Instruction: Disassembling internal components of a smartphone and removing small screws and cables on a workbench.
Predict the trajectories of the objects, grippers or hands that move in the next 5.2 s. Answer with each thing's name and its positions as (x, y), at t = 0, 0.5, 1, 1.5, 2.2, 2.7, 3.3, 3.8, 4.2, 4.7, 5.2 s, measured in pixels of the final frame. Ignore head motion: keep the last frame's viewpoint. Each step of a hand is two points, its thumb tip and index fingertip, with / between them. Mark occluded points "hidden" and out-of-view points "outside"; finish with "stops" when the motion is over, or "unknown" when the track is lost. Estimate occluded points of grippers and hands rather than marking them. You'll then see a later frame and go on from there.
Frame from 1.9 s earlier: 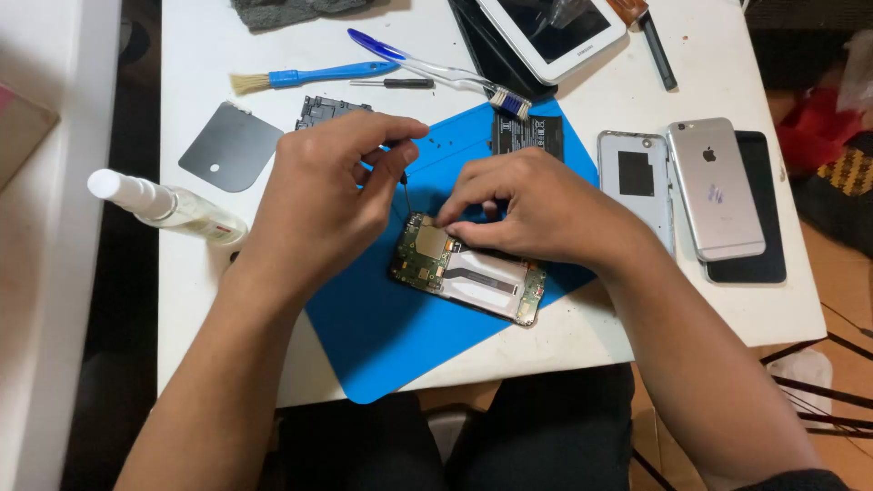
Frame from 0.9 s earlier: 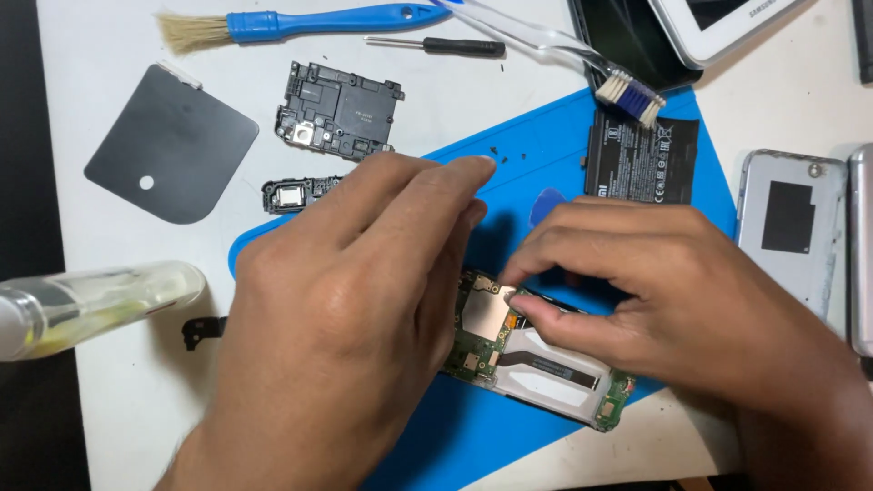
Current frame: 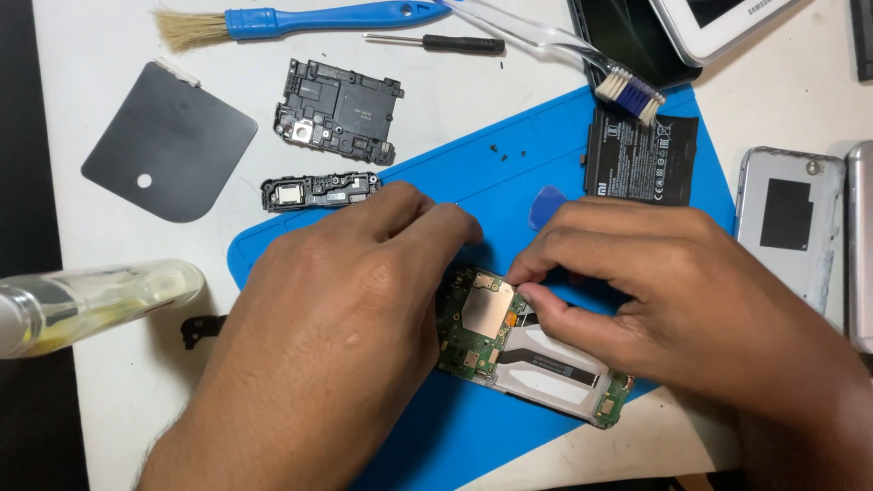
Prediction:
opened smartphone with exposed green circuit board: (529, 348) (530, 349) (528, 357) (528, 357) (528, 357) (519, 351) (534, 328) (613, 255) (619, 255) (613, 263) (610, 261)
left hand: (432, 283)/(454, 262) (506, 282)/(470, 284) (524, 245)/(521, 245) (508, 239)/(498, 242) (481, 240)/(468, 229) (437, 252)/(431, 239) (446, 264)/(453, 265) (507, 229)/(498, 237) (514, 198)/(518, 205) (504, 199)/(509, 211) (513, 204)/(514, 215)
right hand: (526, 298)/(510, 286) (534, 271)/(534, 271) (532, 232)/(525, 224) (517, 225)/(507, 227) (510, 229)/(490, 230) (483, 402)/(491, 266) (504, 373)/(496, 254) (534, 268)/(635, 158) (523, 253)/(674, 165) (517, 254)/(674, 163) (515, 251)/(666, 161)

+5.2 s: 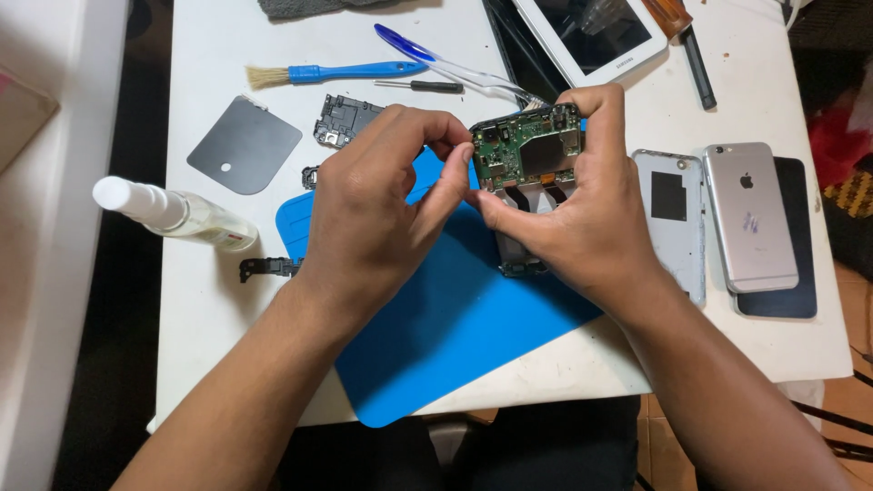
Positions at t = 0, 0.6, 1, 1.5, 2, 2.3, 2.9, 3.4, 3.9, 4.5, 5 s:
opened smartphone with exposed green circuit board: (529, 188) (541, 177) (545, 178) (542, 179) (528, 193) (521, 196) (522, 199) (517, 197) (516, 202) (521, 208) (517, 210)
small black precision screwdriver: hidden hidden hidden hidden (396, 161) (387, 150) (410, 168) (412, 172) (411, 170) (377, 153) (371, 148)
left hand: (463, 147)/(463, 151) (481, 282)/(485, 283) (507, 288)/(496, 284) (485, 249)/(484, 251) (463, 166)/(464, 164) (465, 156)/(459, 137) (495, 175)/(472, 156) (504, 181)/(480, 165) (484, 179)/(469, 167) (466, 137)/(389, 121) (459, 143)/(377, 115)
right hand: (472, 197)/(552, 123) (527, 128)/(562, 98) (529, 132)/(563, 99) (534, 131)/(560, 106) (523, 153)/(532, 122) (511, 159)/(555, 103) (490, 172)/(501, 163) (501, 177)/(507, 172) (495, 181)/(516, 163) (498, 180)/(532, 123) (493, 186)/(525, 131)

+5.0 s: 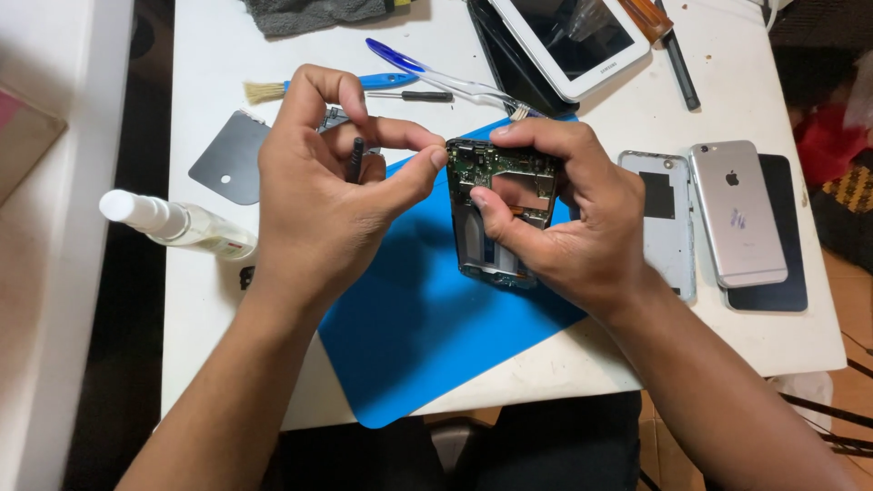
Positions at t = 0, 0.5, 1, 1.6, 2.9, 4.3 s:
opened smartphone with exposed green circuit board: (499, 214) (500, 212) (501, 211) (503, 208) (531, 239) (519, 244)
left hand: (441, 152)/(360, 128) (443, 144)/(356, 128) (444, 146)/(355, 131) (444, 141)/(368, 147) (404, 146)/(441, 135) (376, 261)/(365, 260)
right hand: (478, 192)/(505, 139) (476, 188)/(506, 136) (478, 190)/(508, 137) (478, 190)/(526, 122) (490, 215)/(484, 155) (479, 228)/(465, 162)

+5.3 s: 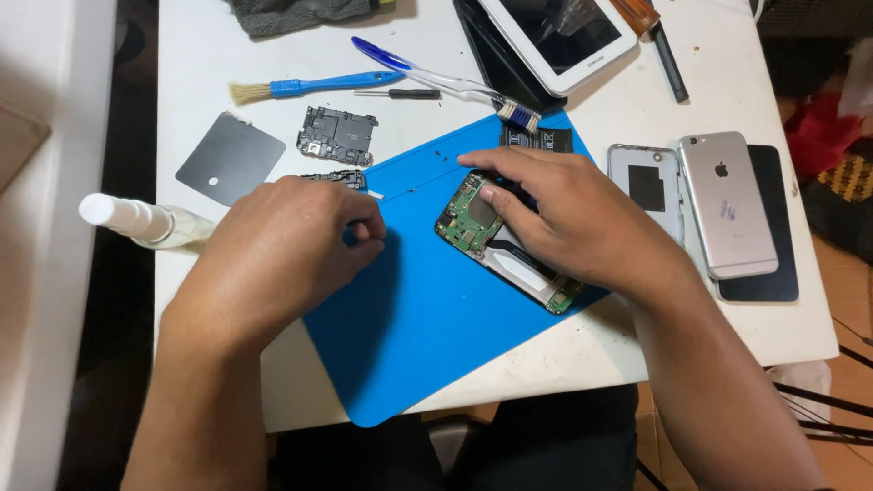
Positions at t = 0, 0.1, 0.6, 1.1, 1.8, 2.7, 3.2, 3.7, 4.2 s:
opened smartphone with exposed green circuit board: (513, 243) (512, 243) (497, 245) (505, 231) (468, 201) (457, 215) (456, 207) stops
small black precision screwdriver: hidden hidden hidden hidden hidden hidden (373, 178) (340, 170) hidden
left hand: (360, 246)/(357, 261) (363, 245)/(351, 261) (413, 240)/(409, 246) (424, 184)/(414, 187) (447, 165)/(436, 166) (442, 159)/(426, 166) (442, 159)/(430, 163) (439, 161)/(426, 118) (433, 142)/(429, 146)
right hand: (488, 196)/(461, 155) (486, 200)/(459, 157) (468, 237)/(452, 178) (497, 192)/(472, 139) (503, 175)/(482, 113) (485, 218)/(472, 142) (484, 216)/(475, 140) (484, 220)/(468, 146) (485, 204)/(472, 134)

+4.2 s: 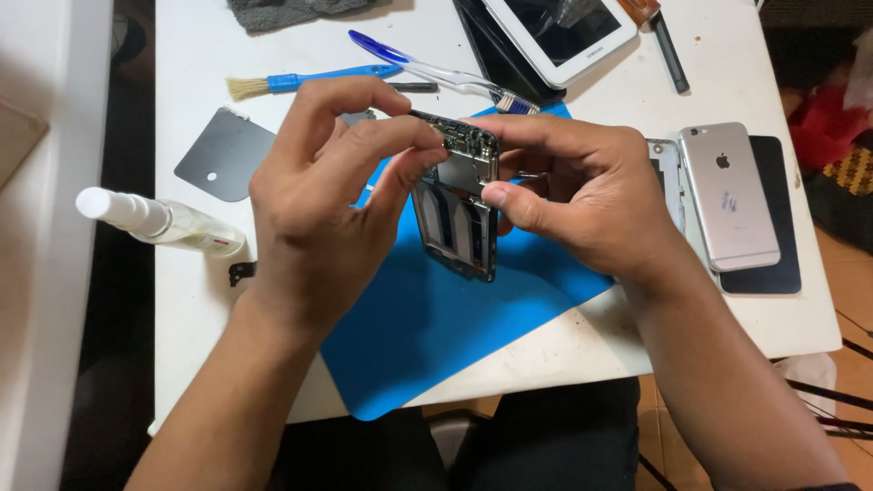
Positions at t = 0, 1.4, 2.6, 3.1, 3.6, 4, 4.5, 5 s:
opened smartphone with exposed green circuit board: (457, 198) (461, 201) (464, 197) (462, 198) (464, 198) (462, 197) (467, 198) (475, 201)
left hand: (433, 135)/(429, 138) (420, 133)/(423, 139) (455, 171)/(458, 170) (470, 174)/(455, 158) (473, 179)/(468, 180) (476, 183)/(473, 182) (476, 197)/(469, 196) (453, 185)/(443, 190)
right hand: (487, 198)/(474, 127) (483, 199)/(468, 139) (475, 185)/(480, 163) (481, 186)/(484, 171) (482, 189)/(484, 177) (484, 189)/(495, 180) (479, 197)/(490, 176) (484, 189)/(518, 127)

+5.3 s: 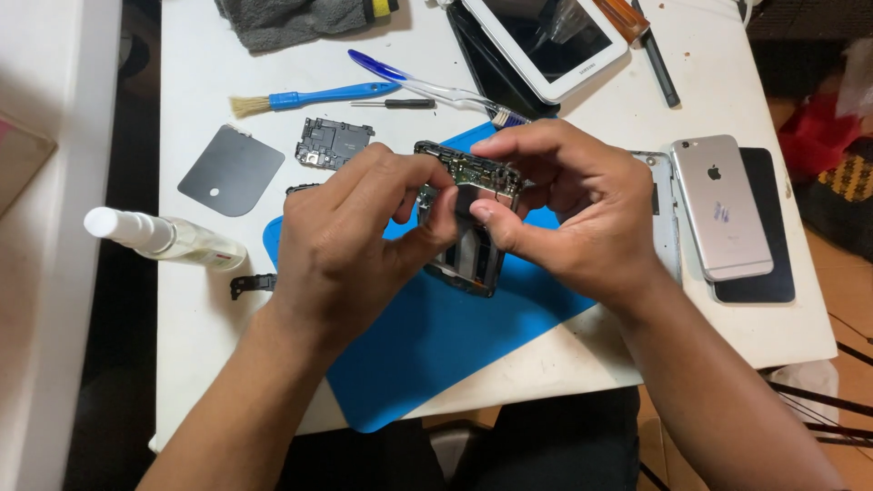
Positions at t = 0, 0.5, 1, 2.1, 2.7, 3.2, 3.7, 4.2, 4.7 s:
opened smartphone with exposed green circuit board: (467, 218) (465, 219) (462, 219) (462, 217) (465, 209) (462, 206) (483, 230) (488, 241) (489, 248)
left hand: (445, 185)/(442, 193) (446, 176)/(442, 188) (447, 183)/(441, 188) (445, 201)/(432, 208) (442, 184)/(435, 185) (444, 188)/(432, 198) (433, 187)/(436, 194) (447, 180)/(440, 190) (441, 188)/(430, 203)
right hand: (472, 206)/(480, 153) (469, 211)/(477, 151) (462, 224)/(476, 155) (458, 233)/(475, 176) (461, 212)/(474, 162) (458, 218)/(474, 169) (483, 204)/(483, 148) (479, 213)/(476, 162) (476, 215)/(465, 177)

